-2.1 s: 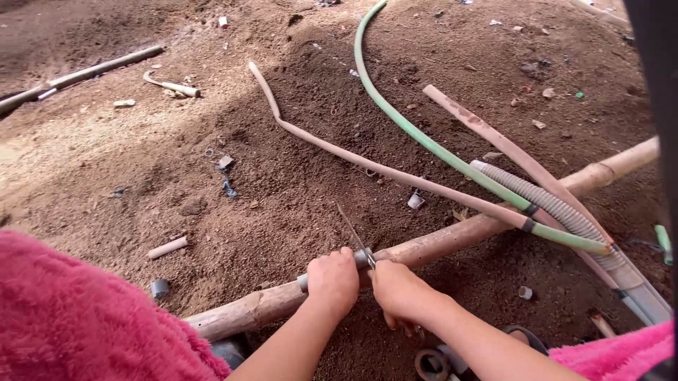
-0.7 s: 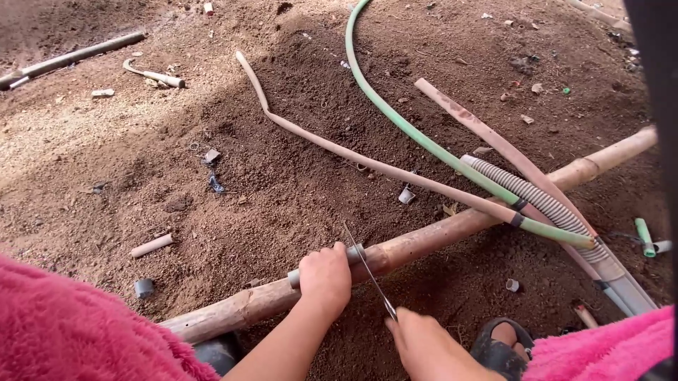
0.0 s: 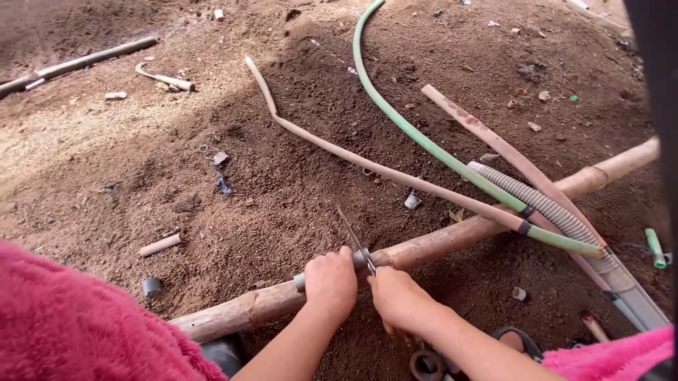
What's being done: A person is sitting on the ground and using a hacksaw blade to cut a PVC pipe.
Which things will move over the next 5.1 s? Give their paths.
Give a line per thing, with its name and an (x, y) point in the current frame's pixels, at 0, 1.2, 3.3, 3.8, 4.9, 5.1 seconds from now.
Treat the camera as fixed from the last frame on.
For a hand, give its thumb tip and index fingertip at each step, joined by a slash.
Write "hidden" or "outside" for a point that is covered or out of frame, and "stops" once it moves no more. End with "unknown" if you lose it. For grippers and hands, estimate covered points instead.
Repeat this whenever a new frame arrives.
small hand saw with black handle: (364, 254) (372, 280) hidden (367, 262) (388, 289) (387, 283)
right hand: (376, 284)/(380, 309) (385, 311)/(390, 326) unknown

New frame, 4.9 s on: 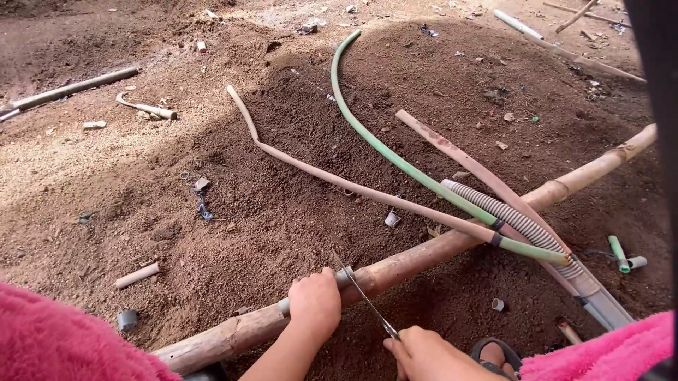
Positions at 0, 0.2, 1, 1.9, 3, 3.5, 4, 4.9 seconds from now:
short gray PVC pipe: (318, 291) (318, 290) (329, 268) (339, 285) (337, 288) (335, 284) stops
small hand saw with black handle: (374, 309) (372, 303) (386, 295) (427, 210) (393, 260) (384, 286) (377, 309) (374, 307)
left hand: (329, 291)/(324, 288) (327, 291)/(326, 285) (343, 275)/(328, 265) (337, 304)/(332, 293) (331, 303)/(326, 297) (328, 299)/(325, 292) (327, 299)/(327, 289) (324, 289)/(327, 286)
right hand: (391, 340)/(402, 369) (383, 327)/(392, 366) (400, 326)/(408, 359) (405, 285)/(409, 277) (402, 317)/(399, 313) unknown

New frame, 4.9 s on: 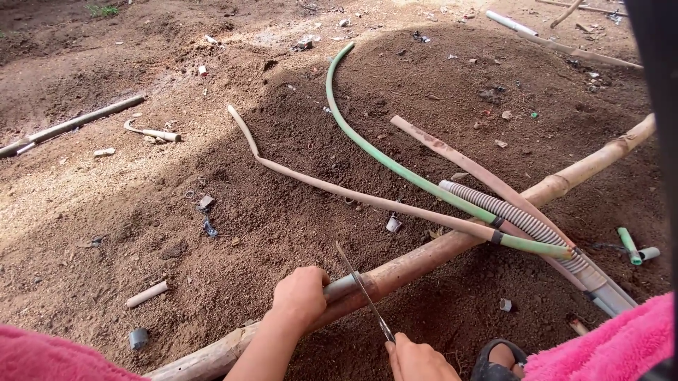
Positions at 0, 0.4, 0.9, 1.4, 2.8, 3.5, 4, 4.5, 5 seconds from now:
small hand saw with black handle: (376, 312) (375, 314) (375, 310) (364, 292) (368, 302) (355, 279) (353, 280) (365, 284) (374, 312)
right hand: (394, 346)/(398, 359) (389, 350)/(398, 352) (390, 343)/(397, 350) (390, 331)/(388, 336) (388, 335)/(394, 360) (375, 318)/(378, 348) (377, 320)/(380, 351) (396, 323)/(409, 352) (398, 349)/outside

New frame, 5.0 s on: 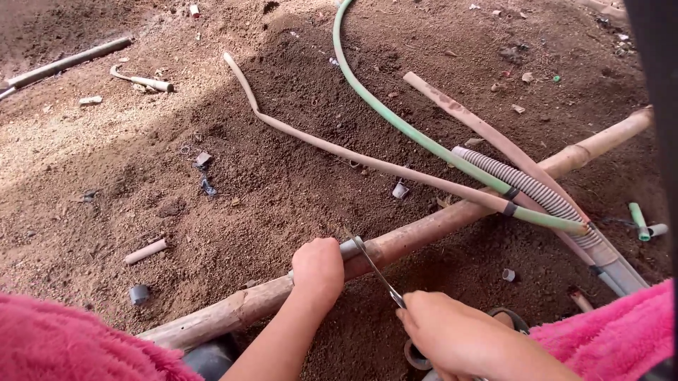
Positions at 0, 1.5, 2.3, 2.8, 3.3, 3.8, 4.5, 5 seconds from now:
small hand saw with black handle: (383, 280) (368, 250) (390, 281) (376, 253) (390, 278) (393, 285) (400, 292) (365, 251)
left hand: (329, 268)/(328, 265) (345, 260)/(345, 266) (343, 266)/(341, 266) (344, 265)/(340, 262) (340, 275)/(342, 272) (339, 271)/(341, 270) stops
right hand: (406, 316)/(423, 349) (388, 280)/(402, 312) (412, 317)/(418, 330) (397, 283)/(403, 308) (411, 309)/(420, 336) (417, 319)/(421, 339) (422, 325)/(427, 345) (385, 279)/(390, 303)

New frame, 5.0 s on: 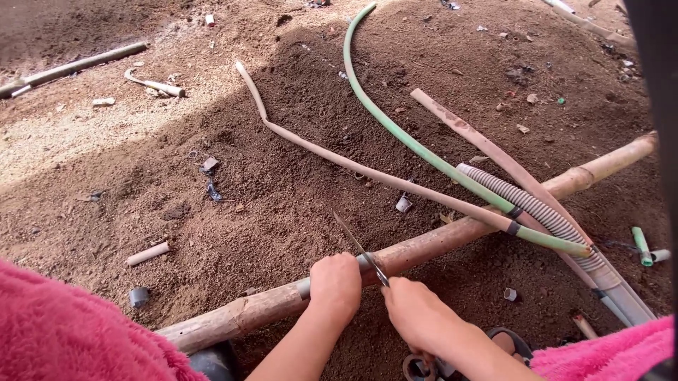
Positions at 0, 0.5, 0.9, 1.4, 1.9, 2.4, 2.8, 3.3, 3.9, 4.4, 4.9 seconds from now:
small hand saw with black handle: (370, 261) (366, 256) (377, 281) (387, 287) (391, 284) (391, 291) (392, 294) (374, 265) (364, 251) stops
left hand: (345, 278)/(342, 274) (345, 277)/(344, 277) (338, 273)/(335, 274) (352, 273)/(340, 277) (339, 274)/(343, 262) (343, 276)/(344, 257) (346, 279)/(344, 265) stops
right hand: (389, 290)/(394, 315) (382, 285)/(386, 308) (393, 313)/(398, 329) (406, 327)/(411, 351) (411, 325)/(415, 324) (413, 334)/(417, 331) (416, 337)/(419, 336) (392, 296)/(399, 306) (384, 287)/(386, 289) (382, 292)/(383, 292) (382, 294)/(382, 294)

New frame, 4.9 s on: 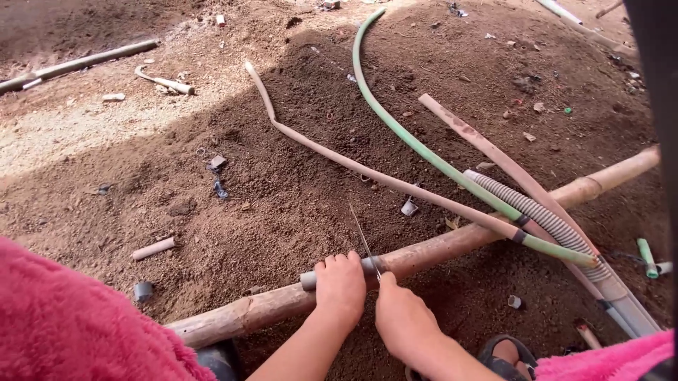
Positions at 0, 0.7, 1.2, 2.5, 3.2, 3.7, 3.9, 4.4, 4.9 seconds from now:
small hand saw with black handle: (372, 258) (376, 267) (387, 283) (374, 275) (382, 301) (383, 293) (364, 257) stops
left hand: (351, 278)/(347, 265) (344, 271)/(343, 265) (337, 273)/(340, 273) (345, 280)/(347, 282) stops
right hand: (388, 297)/(387, 298) (392, 303)/(396, 310) (408, 320)/(414, 334) (398, 314)/(396, 317) (408, 350)/(409, 346) (408, 337)/(409, 339) (386, 291)/(382, 296) (385, 289)/(382, 297) (382, 289)/(378, 288)

